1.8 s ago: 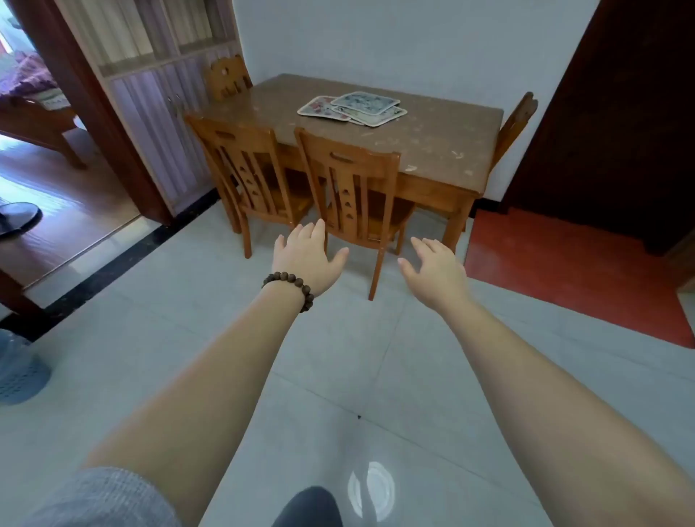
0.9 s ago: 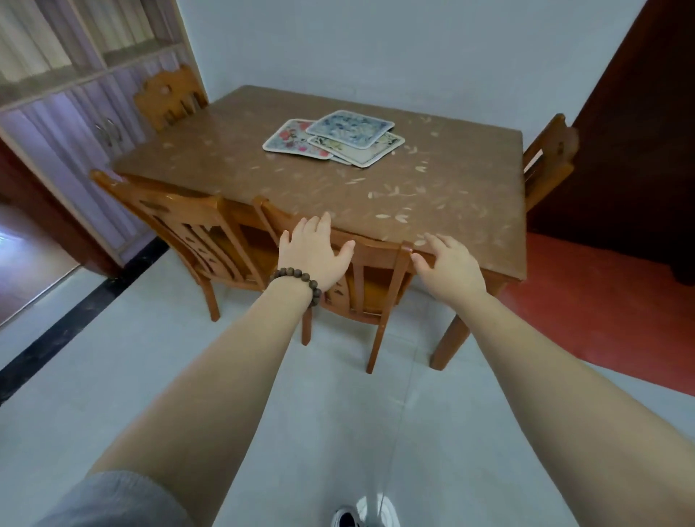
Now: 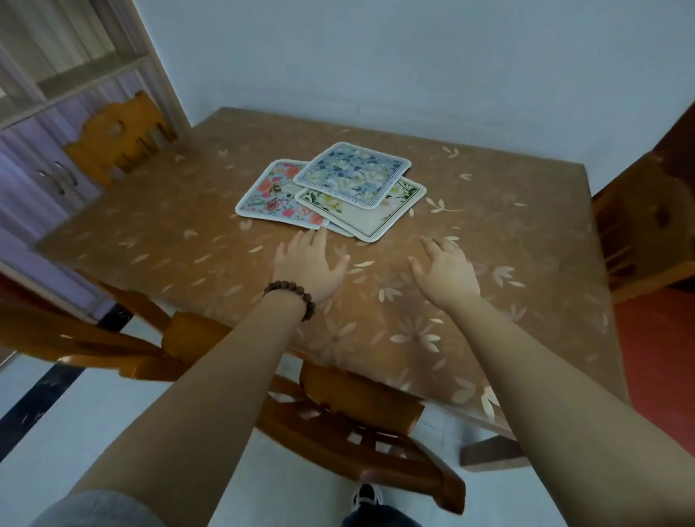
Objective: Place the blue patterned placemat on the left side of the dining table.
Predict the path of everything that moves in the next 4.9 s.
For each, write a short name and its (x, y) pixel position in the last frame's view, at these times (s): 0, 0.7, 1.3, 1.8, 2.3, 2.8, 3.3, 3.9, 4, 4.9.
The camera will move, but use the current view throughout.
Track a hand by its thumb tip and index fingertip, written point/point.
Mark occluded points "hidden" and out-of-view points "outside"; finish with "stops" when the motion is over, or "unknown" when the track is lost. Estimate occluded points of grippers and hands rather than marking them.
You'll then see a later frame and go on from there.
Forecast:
blue floral placemat: (353, 174) (353, 174) (353, 174) (349, 172) (354, 173) (378, 218) (398, 283) (396, 298) (396, 297) (379, 314)
left hand: (345, 252)/(322, 223) (317, 219)/(306, 198) (313, 201)/(304, 181) (335, 204)/(330, 181) (323, 191)/(329, 182) (341, 236)/(350, 230) (365, 312)/(375, 302) (363, 312)/(341, 273) (365, 312)/(344, 277) (334, 374)/(342, 314)
right hand: (412, 256)/(424, 236) (379, 233)/(395, 218) (361, 215)/(376, 202) (347, 206)/(361, 187) (378, 203)/(371, 195) (404, 266)/(397, 249) (432, 341)/(421, 321) (407, 318)/(440, 299) (406, 318)/(438, 300) (366, 381)/(398, 329)

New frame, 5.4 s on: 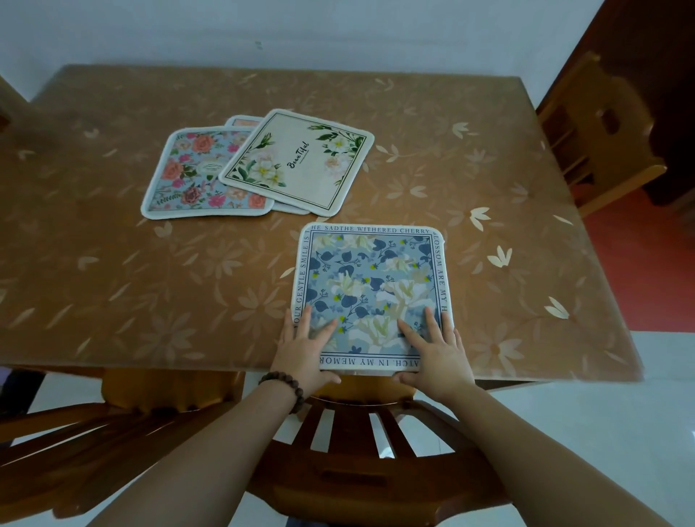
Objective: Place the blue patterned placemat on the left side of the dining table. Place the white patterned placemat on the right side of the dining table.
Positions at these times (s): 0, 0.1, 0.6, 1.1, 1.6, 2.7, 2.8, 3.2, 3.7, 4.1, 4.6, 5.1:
left hand: (340, 378)/(336, 316) (340, 378)/(336, 317) (338, 376)/(332, 321) (343, 371)/(330, 318) (350, 322)/(330, 288) (578, 363)/(545, 314) (619, 360)/(579, 311) outside/(673, 290) (667, 229)/(614, 206) (568, 145)/(521, 144) (484, 153)/(446, 166) (470, 140)/(445, 150)
right hand: (391, 374)/(401, 314) (392, 375)/(401, 317) (395, 374)/(404, 318) (394, 372)/(409, 316) (422, 322)/(443, 288) (694, 415)/outside outside outside outside (618, 99)/(605, 74) (495, 106)/(472, 92) (462, 104)/(435, 97)

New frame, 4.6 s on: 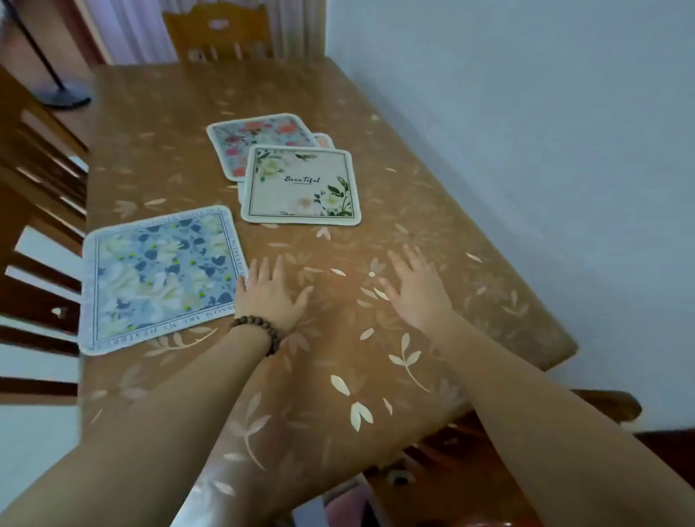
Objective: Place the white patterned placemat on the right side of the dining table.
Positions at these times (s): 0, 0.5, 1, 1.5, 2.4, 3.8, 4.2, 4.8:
white floral placemat with lettering: (301, 184) (301, 184) (301, 184) (306, 183) (358, 277) (416, 327) (421, 336) (428, 341)
left hand: (309, 283)/(277, 254) (339, 274)/(301, 248) (303, 236)/(273, 211) (295, 219)/(262, 198) (325, 327)/(296, 324) (421, 419)/(382, 373) (430, 435)/(383, 382) (414, 418)/(388, 394)
right hand: (383, 275)/(392, 247) (396, 257)/(392, 231) (361, 224)/(362, 202) (334, 215)/(343, 189) (411, 300)/(412, 274) (461, 374)/(461, 323) (465, 392)/(463, 333) (469, 382)/(466, 339)

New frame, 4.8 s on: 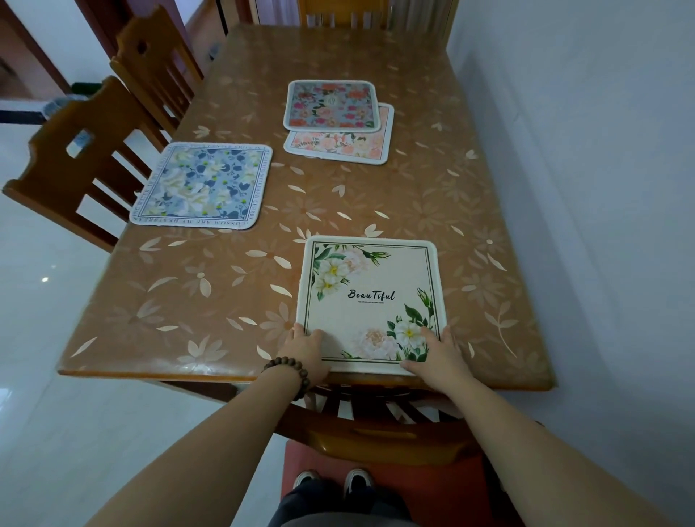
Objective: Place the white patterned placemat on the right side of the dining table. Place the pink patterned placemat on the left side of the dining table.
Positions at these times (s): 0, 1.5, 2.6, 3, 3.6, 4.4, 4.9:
white floral placemat with lettering: (371, 302) (368, 282) stops
left hand: (328, 361)/(319, 335) (29, 333)/(1, 319) (31, 109)/(36, 95) (81, 49)/(91, 40) (154, 12)/(172, 5) (242, 44)/(264, 41) (290, 90)/(314, 81)
right hand: (400, 358)/(422, 322) (101, 305)/(122, 283) (85, 114)/(111, 110) (117, 65)/(142, 66) (167, 39)/(187, 44) (238, 69)/(254, 78) (285, 112)/(301, 116)

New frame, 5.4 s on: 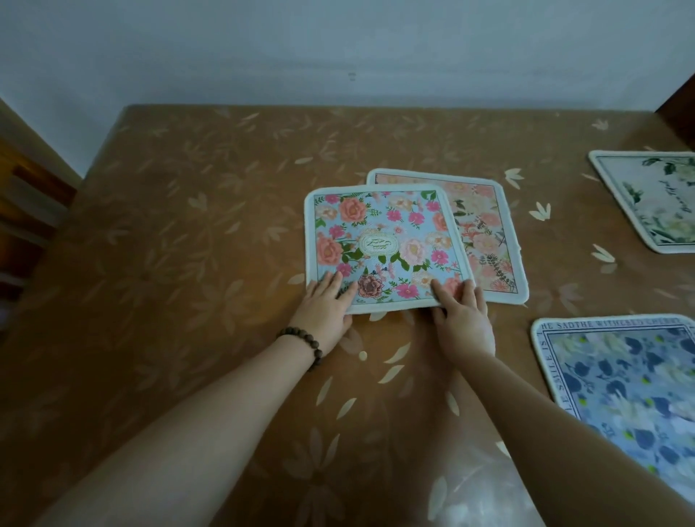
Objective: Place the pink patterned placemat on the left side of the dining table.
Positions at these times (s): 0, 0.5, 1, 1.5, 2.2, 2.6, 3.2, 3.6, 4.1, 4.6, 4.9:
pink rose placemat with pale blue background: (384, 247) (341, 293) (311, 372) (297, 436) (312, 398) (309, 402) (310, 396) (296, 399) (293, 407) (305, 431) (305, 439)
left hand: (349, 308)/(354, 275) (293, 371)/(304, 336) (248, 479)/(265, 431) outside/(209, 495) outside (256, 520)/(228, 423) (249, 454)/(231, 357) outside/(209, 439) outside/(218, 456) outside/(230, 492) outside/(232, 505)
right hand: (435, 300)/(435, 277) (394, 361)/(392, 335) (367, 468)/(366, 428) outside/(386, 499) (384, 458)/(380, 394) (344, 497)/(399, 422) (296, 493)/(386, 434) (331, 477)/(372, 376) outside/(376, 441) outside/(390, 474) outside/(386, 482)

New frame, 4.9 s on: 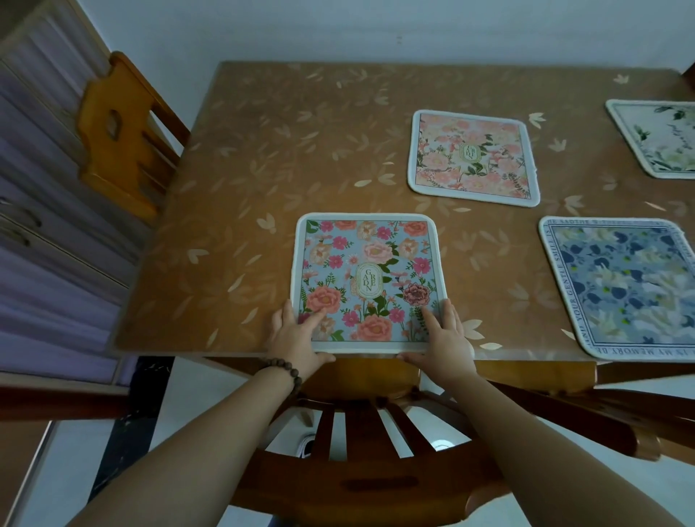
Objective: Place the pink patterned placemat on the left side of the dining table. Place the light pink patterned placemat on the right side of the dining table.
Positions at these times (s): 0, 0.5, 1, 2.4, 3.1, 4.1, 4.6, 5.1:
left hand: (335, 353)/(324, 306) (339, 350)/(324, 306) (309, 302)/(282, 274) (51, 193)/(51, 156) (219, 111)/(239, 89) (328, 113)/(352, 103) (398, 141)/(424, 127) (415, 127)/(417, 132)
right hand: (396, 351)/(426, 301) (397, 346)/(425, 303) (387, 290)/(400, 260) (148, 219)/(183, 205) (257, 157)/(286, 161) (324, 163)/(347, 174) (404, 168)/(430, 167) (413, 169)/(418, 169)

